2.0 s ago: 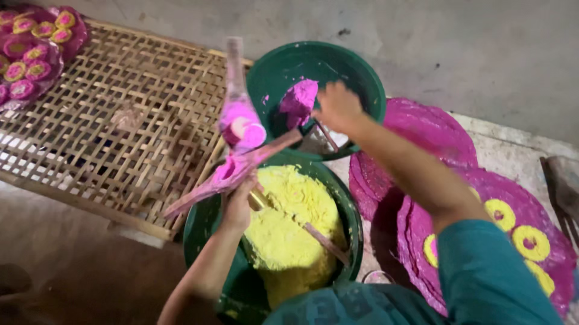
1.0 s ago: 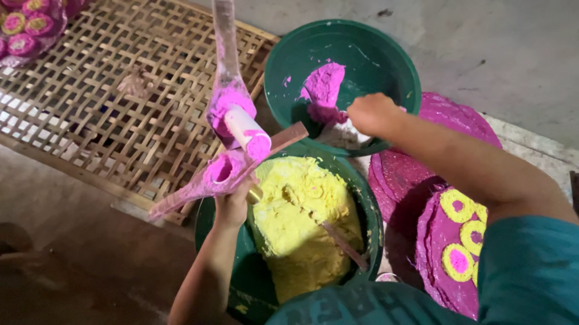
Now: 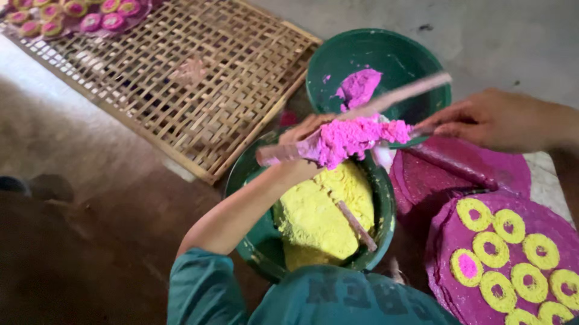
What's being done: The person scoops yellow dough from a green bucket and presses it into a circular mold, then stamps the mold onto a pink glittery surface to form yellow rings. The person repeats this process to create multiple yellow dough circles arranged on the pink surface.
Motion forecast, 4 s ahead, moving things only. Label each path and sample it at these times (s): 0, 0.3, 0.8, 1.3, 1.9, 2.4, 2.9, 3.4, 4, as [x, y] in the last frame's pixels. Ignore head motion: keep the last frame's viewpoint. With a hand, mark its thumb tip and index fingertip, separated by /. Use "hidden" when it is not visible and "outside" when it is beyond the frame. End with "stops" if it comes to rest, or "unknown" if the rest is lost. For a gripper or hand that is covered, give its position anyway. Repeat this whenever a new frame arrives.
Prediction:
pink-stained wooden dough press with brass nozzle: [330, 140] [318, 136] [315, 166] [293, 117] [300, 121] [320, 156] [317, 164] [311, 160] [323, 158]
wooden spatula with pink dough: [421, 131] [396, 137] [412, 182] [345, 173] [360, 179] [412, 158] [404, 181] [406, 184] [444, 174]
left hand: [341, 140]/[333, 125] [335, 154]/[326, 136] [316, 164]/[314, 148] [310, 120]/[302, 102] [312, 130]/[301, 102] [331, 168]/[332, 144] [325, 168]/[329, 154] [318, 162]/[311, 135] [328, 168]/[337, 152]
right hand: [435, 133]/[418, 131] [410, 150]/[399, 134] [361, 186]/[351, 170] [344, 185]/[338, 152] [357, 185]/[351, 157] [355, 175]/[352, 161] [356, 197]/[351, 178] [347, 189]/[346, 171] [369, 181]/[368, 168]

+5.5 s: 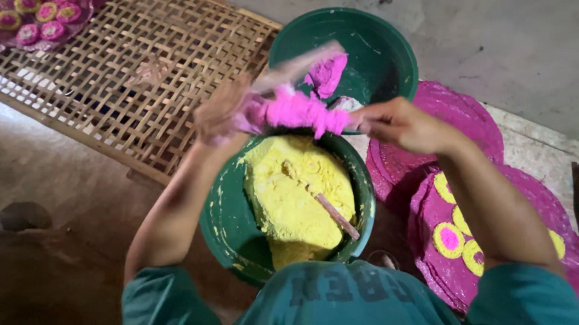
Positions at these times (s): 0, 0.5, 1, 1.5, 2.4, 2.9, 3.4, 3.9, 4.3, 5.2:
pink-stained wooden dough press with brass nozzle: [262, 104] [274, 128] [390, 217] [495, 232] [523, 209] [523, 205] [526, 185] [509, 186] outside outside
wooden spatula with pink dough: [357, 121] [373, 107] [385, 96] [385, 96] hidden hidden hidden hidden hidden hidden
round pink mat with yellow dough rings: [475, 237] [475, 237] [475, 237] [475, 237] [475, 237] [475, 237] [475, 237] [475, 237] [513, 213] [466, 206]
stack of round glittery pink mats: [470, 241] [470, 241] [470, 241] [470, 241] [470, 241] [470, 241] [470, 241] [470, 241] [508, 216] [463, 208]
left hand: [256, 94]/[257, 94] [276, 164]/[278, 153] [382, 238]/[384, 211] [456, 254]/[468, 228] [461, 155]/[474, 149] [460, 148]/[478, 148] [463, 124]/[480, 126] [456, 121]/[481, 126] [423, 253]/[395, 225] [399, 184]/[390, 158]
right hand: [366, 126]/[354, 124] [343, 84]/[336, 54] [446, 244]/[473, 221] [578, 303]/[521, 232] [567, 233]/[535, 250] [557, 233]/[534, 253] [557, 208]/[526, 219] [538, 210]/[499, 217] outside/[569, 256] outside

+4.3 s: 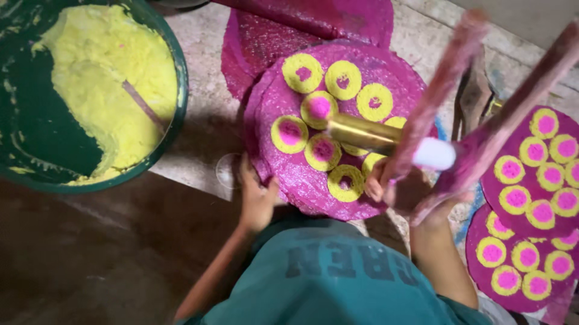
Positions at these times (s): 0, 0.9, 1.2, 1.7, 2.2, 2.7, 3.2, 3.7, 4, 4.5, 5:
pink-stained wooden dough press with brass nozzle: [430, 152] [453, 186] [449, 184] [434, 181] [420, 158] [334, 131] [314, 128] [349, 144] [344, 145] [354, 121] [343, 117]
round pink mat with yellow dough rings: [342, 129] [314, 121] stops
stack of round glittery pink mats: [338, 132] [311, 123] stops
left hand: [275, 176]/[248, 148] [248, 98]/[227, 63] [393, 239]/[414, 216] [392, 234]/[402, 234] [335, 178]/[338, 75] [228, 72]/[259, 75] [206, 79]/[235, 84] [266, 89]/[282, 88] [263, 89]/[282, 94] [273, 56]/[288, 59] [270, 47]/[287, 54]
right hand: [461, 197]/[387, 170] [419, 250]/[414, 237] [424, 251]/[422, 265] [407, 251]/[405, 258] [449, 189]/[375, 193] [371, 142]/[357, 166] [341, 141]/[346, 163] [381, 156]/[378, 185] [374, 159]/[375, 189] [385, 134]/[377, 158] [372, 135]/[365, 152]

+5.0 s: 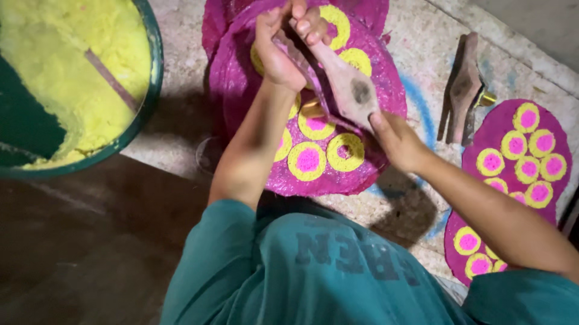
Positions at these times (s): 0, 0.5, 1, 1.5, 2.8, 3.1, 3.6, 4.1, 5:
pink-stained wooden dough press with brass nozzle: [351, 93] [392, 91] [387, 107] [381, 119] [382, 34] [365, 25] [348, 25] [376, 6] outside
round pink mat with yellow dough rings: [312, 101] [312, 101] [312, 101] [312, 101] [312, 101] [312, 101] [312, 101] [312, 101] [356, 130]
left hand: [278, 9]/[297, 19] [331, 5]/[344, 19] [335, 12]/[346, 28] [328, 43]/[338, 55] outside outside outside [248, 128]/[245, 114] [262, 121]/[263, 100]
right hand: [379, 113]/[369, 132] [420, 113]/[411, 134] [415, 126]/[401, 152] [408, 138]/[401, 157] [412, 53]/[402, 81] [394, 40]/[390, 53] [376, 44]/[369, 62] [393, 34]/[411, 28] [395, 117]/[402, 109]

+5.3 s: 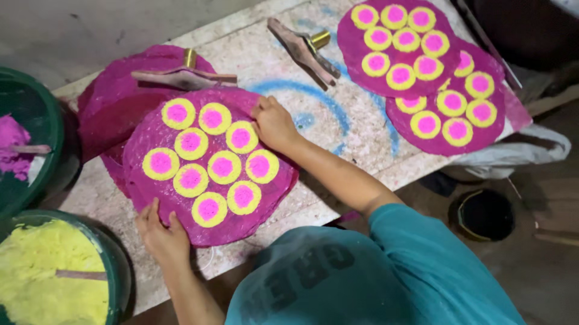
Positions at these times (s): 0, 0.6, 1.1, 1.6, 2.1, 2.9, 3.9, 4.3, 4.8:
yellow-stained wooden dough press with brass nozzle: [302, 51] [302, 51] [302, 51] [302, 51] [302, 51] [302, 51] [327, 33] [315, 3] [246, 138]
round pink mat with yellow dough rings: [213, 164] [238, 151] [252, 149] [231, 158] [370, 34] outside stops
thin white ring mold: [33, 294] [33, 294] [33, 294] hidden hidden hidden [225, 234] [243, 184] [237, 176]
left hand: [173, 212]/[156, 197] [184, 205]/[166, 195] [171, 182]/[160, 179] [140, 157]/[138, 155] outside [279, 32]/[268, 18] [195, 247]/[187, 244] [204, 198]/[198, 195] [161, 140]/[174, 108]
right hand: [254, 120]/[256, 114] [284, 118]/[287, 109] [298, 134]/[305, 131] [275, 114]/[274, 112] outside [434, 9]/outside [330, 57]/[347, 17] [322, 39]/[322, 47] [271, 165]/[275, 203]

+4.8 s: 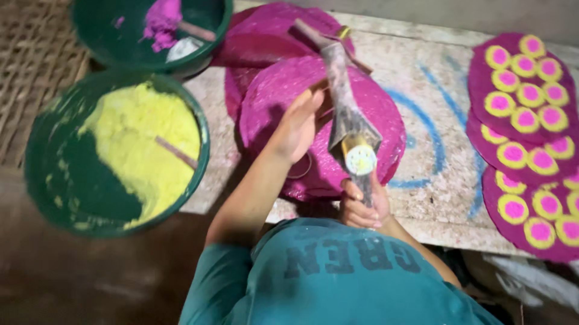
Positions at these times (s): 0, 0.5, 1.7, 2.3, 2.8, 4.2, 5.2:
yellow-stained wooden dough press with brass nozzle: [351, 131] [307, 147] [85, 215] [32, 236] outside outside outside
wooden spatula with yellow dough: [176, 153] [176, 153] [176, 153] [176, 153] [176, 153] [131, 189] [103, 178]
green basin of yellow dough: [117, 153] [117, 153] [117, 153] [130, 157] [38, 150] stops
left hand: [319, 93]/[336, 74] [270, 165]/[277, 122] [33, 256]/[53, 251] [37, 238]/[30, 224] outside outside outside
right hand: [373, 166]/[362, 198] [323, 168]/[296, 197] outside [172, 107]/[176, 116] [95, 132]/[109, 143] [111, 191]/[85, 191] [91, 186]/[49, 184]

